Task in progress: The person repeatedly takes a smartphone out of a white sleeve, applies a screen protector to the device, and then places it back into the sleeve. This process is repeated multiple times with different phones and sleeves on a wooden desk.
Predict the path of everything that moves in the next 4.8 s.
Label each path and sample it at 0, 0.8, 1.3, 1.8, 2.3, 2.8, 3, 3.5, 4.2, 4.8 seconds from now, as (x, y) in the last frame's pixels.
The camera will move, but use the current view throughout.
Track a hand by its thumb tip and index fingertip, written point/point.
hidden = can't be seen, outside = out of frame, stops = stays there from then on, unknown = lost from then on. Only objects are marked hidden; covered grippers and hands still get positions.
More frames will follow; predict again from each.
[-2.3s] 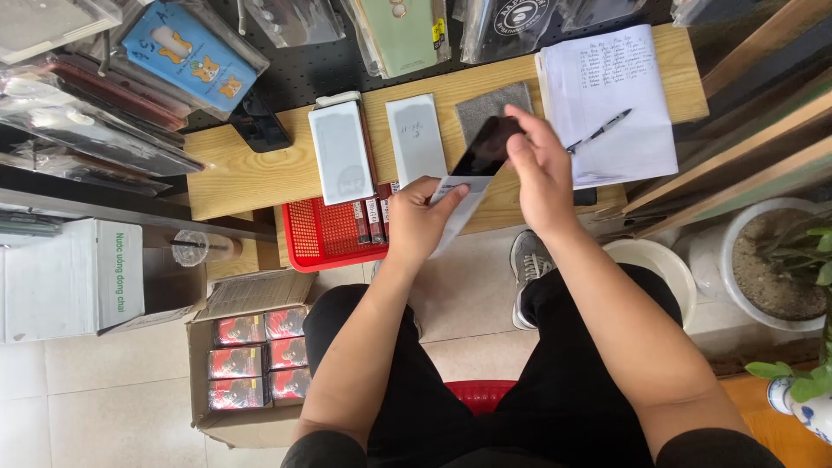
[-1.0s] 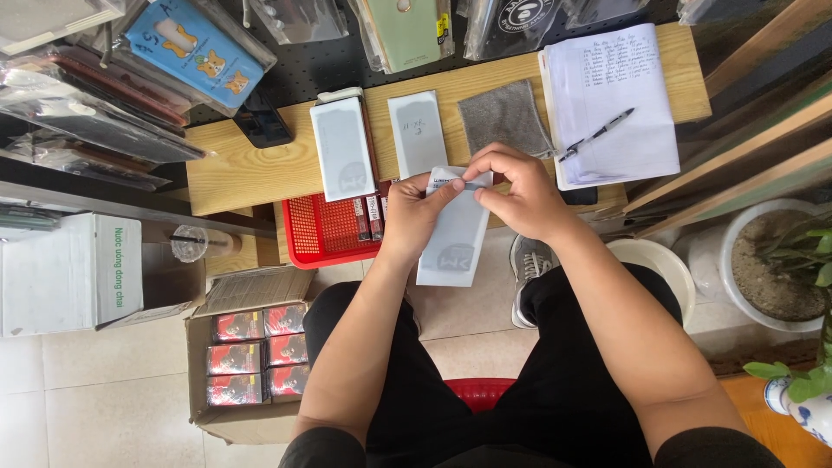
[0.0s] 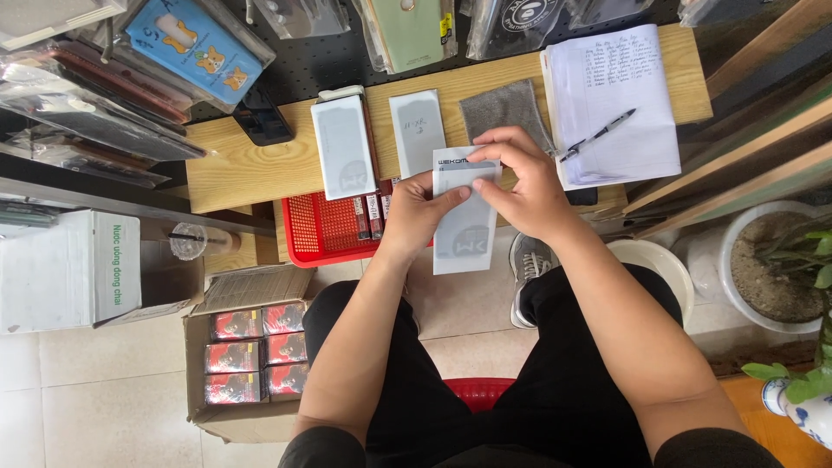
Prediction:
white sleeve with faint round logo: (464, 212) (452, 209) (418, 210) (463, 212) (465, 225) (453, 225) (447, 217) (396, 191) (403, 154) (339, 146)
left hand: (475, 189)/(470, 176) (457, 175)/(451, 172) (352, 140)/(374, 143) (458, 172)/(450, 186) (466, 178)/(467, 180) (439, 167)/(448, 178) (426, 162)/(432, 174) (338, 143)/(361, 158) (400, 159)/(389, 143) (334, 152)/(302, 128)
right hand: (477, 179)/(469, 159) (458, 201)/(464, 158) (420, 254)/(411, 237) (461, 171)/(458, 190) (467, 170)/(472, 191) (474, 160)/(477, 168) (464, 170)/(464, 172) (421, 225)/(423, 245) (432, 207)/(436, 225) (434, 221)/(433, 224)

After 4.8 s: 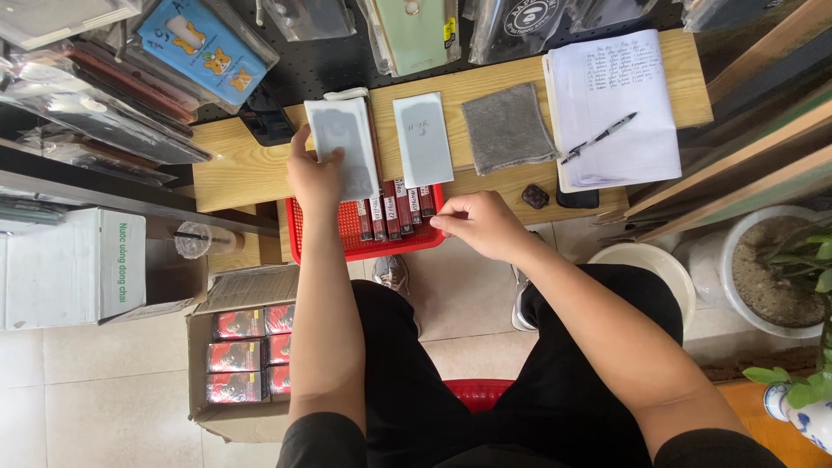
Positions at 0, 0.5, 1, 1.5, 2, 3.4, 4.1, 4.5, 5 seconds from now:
white sleeve with handwritten label: (422, 139) (422, 139) (422, 139) (422, 139) (427, 141) (432, 190) (424, 191) (432, 177) (409, 167)
black screen protector with eagle print: hidden hidden hidden hidden hidden hidden (429, 115) (420, 108) (384, 92)
left hand: (337, 153)/(306, 129) (365, 156)/(334, 144) (376, 160)/(334, 139) (461, 201)/(455, 197) (435, 172)/(449, 191) (411, 161)/(472, 161) (413, 165)/(478, 172) (391, 154)/(476, 169) (368, 145)/(441, 146)
right hand: (435, 221)/(434, 224) (434, 225)/(432, 225) (434, 230)/(432, 228) (477, 169)/(485, 181) (483, 188)/(486, 185) (439, 222)/(443, 249) (433, 229)/(435, 227) (428, 226)/(428, 231) (446, 215)/(444, 225)

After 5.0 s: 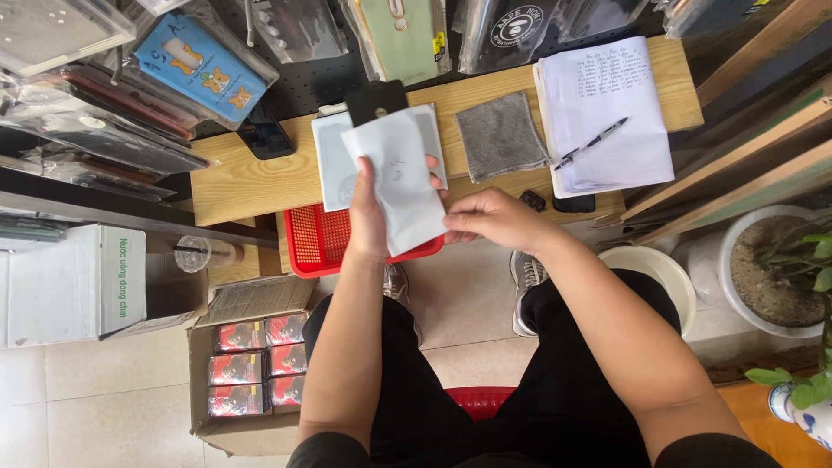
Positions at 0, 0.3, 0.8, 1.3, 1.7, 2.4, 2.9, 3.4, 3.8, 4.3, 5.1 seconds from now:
white sleeve with handwritten label: (395, 181) (453, 220) (481, 256) (473, 246) (466, 237) (443, 217) (428, 209) (381, 194) (409, 202) (438, 215) (423, 203)
black screen protector with eagle print: (377, 104) (470, 144) (523, 169) (520, 175) (473, 218) (450, 210) (436, 203) (388, 182) (421, 195) (449, 214) (431, 197)
left hand: (363, 157)/(435, 155) (442, 186)/(492, 202) (470, 237)/(533, 243) (461, 200)/(528, 218) (447, 185)/(515, 215) (422, 168)/(475, 172) (404, 166)/(447, 161) (352, 159)/(398, 143) (386, 168)/(431, 158) (425, 179)/(464, 182) (395, 156)/(448, 155)
right hand: (442, 223)/(440, 232) (497, 153)/(466, 144) (577, 117)/(521, 104) (587, 108)/(535, 95) (505, 154)/(474, 144) (470, 193)/(461, 139) (444, 229)/(419, 182) (411, 298)/(380, 256) (440, 240)/(408, 204) (482, 182)/(465, 132) (427, 248)/(399, 212)

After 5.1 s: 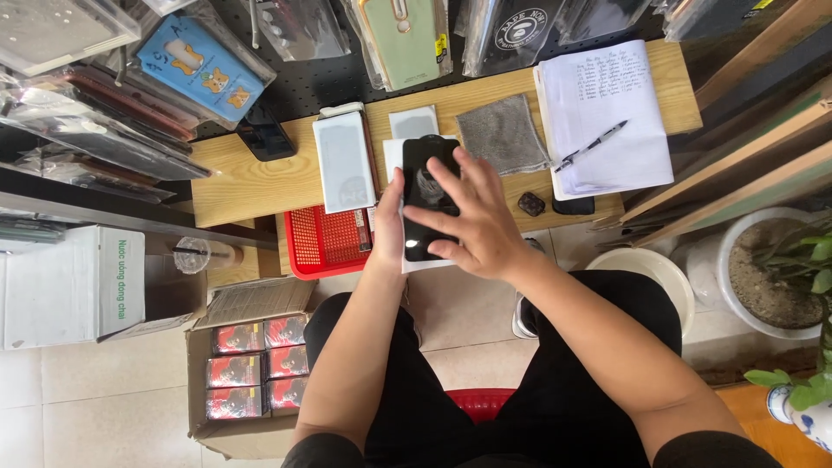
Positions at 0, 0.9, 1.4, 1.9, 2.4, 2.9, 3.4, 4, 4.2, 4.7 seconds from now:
white sleeve with handwritten label: (425, 205) (431, 212) (399, 199) (440, 217) (447, 220) (434, 211) (418, 205) (372, 188) stops
black screen protector with eagle print: (433, 199) (439, 205) (411, 188) (449, 209) (459, 215) (442, 203) (428, 196) (376, 177) stops
left hand: (398, 159)/(450, 157) (415, 174)/(457, 175) (373, 157)/(434, 152) (425, 170)/(471, 172) (443, 181)/(480, 178) (410, 166)/(461, 169) (398, 160)/(435, 162) (338, 154)/(387, 141) (334, 152)/(389, 130) (337, 162)/(390, 141)
right hand: (429, 251)/(401, 214) (459, 226)/(440, 167) (414, 283)/(385, 244) (446, 224)/(424, 178) (465, 200)/(451, 149) (472, 189)/(467, 134) (461, 218)/(446, 157) (437, 266)/(410, 212) (440, 265)/(413, 212) (424, 280)/(398, 231)

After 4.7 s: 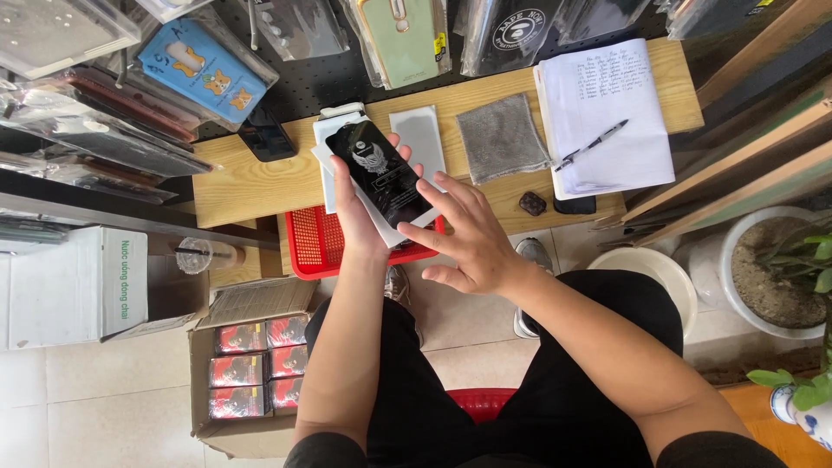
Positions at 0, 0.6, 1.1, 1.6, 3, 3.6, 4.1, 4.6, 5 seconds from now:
white sleeve with handwritten label: (370, 186) (372, 188) (370, 188) (368, 191) (446, 207) (432, 189) (440, 191) (441, 193) (444, 184)
black screen protector with eagle print: (380, 175) (377, 177) (375, 177) (390, 179) (475, 202) (511, 187) stops
left hand: (337, 163)/(390, 141) (322, 157)/(384, 134) (316, 159)/(382, 136) (355, 157)/(377, 145) (488, 231)/(454, 148) (426, 178)/(445, 196) (436, 178)/(437, 196) (437, 175)/(436, 191) (445, 186)/(435, 196)
right hand: (423, 280)/(397, 231) (432, 263)/(407, 219) (437, 263)/(414, 217) (429, 279)/(405, 237) (488, 185)/(485, 133) (552, 141)/(493, 122) (555, 148)/(498, 122) (543, 150)/(497, 122) (548, 164)/(519, 118)

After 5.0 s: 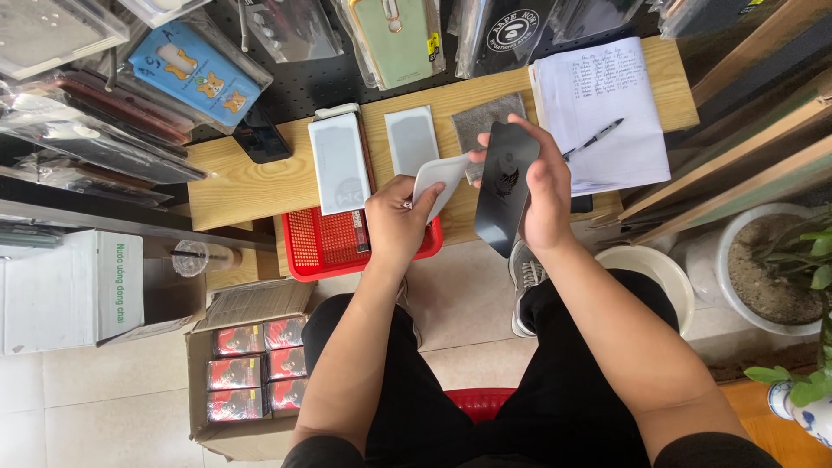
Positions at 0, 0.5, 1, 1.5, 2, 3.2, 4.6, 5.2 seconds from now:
white sleeve with handwritten label: (438, 185) (448, 191) (450, 191) (457, 192) (450, 214) (415, 203) (457, 238) (443, 227)
black screen protector with eagle print: (506, 189) (516, 185) (536, 156) (519, 154) (462, 163) hidden hidden hidden
left hand: (439, 187)/(429, 196) (441, 194)/(438, 198) (441, 197)/(443, 193) (446, 197)/(452, 193) (462, 194)/(456, 199) (386, 164)/(398, 182) (448, 189)/(444, 204) (413, 168)/(429, 176)
right hand: (540, 164)/(511, 118) (552, 151)/(522, 108) (604, 125)/(585, 100) (560, 131)/(570, 116) (466, 180)/(465, 150) (417, 258)/(420, 268) (458, 187)/(466, 200) (451, 184)/(451, 187)

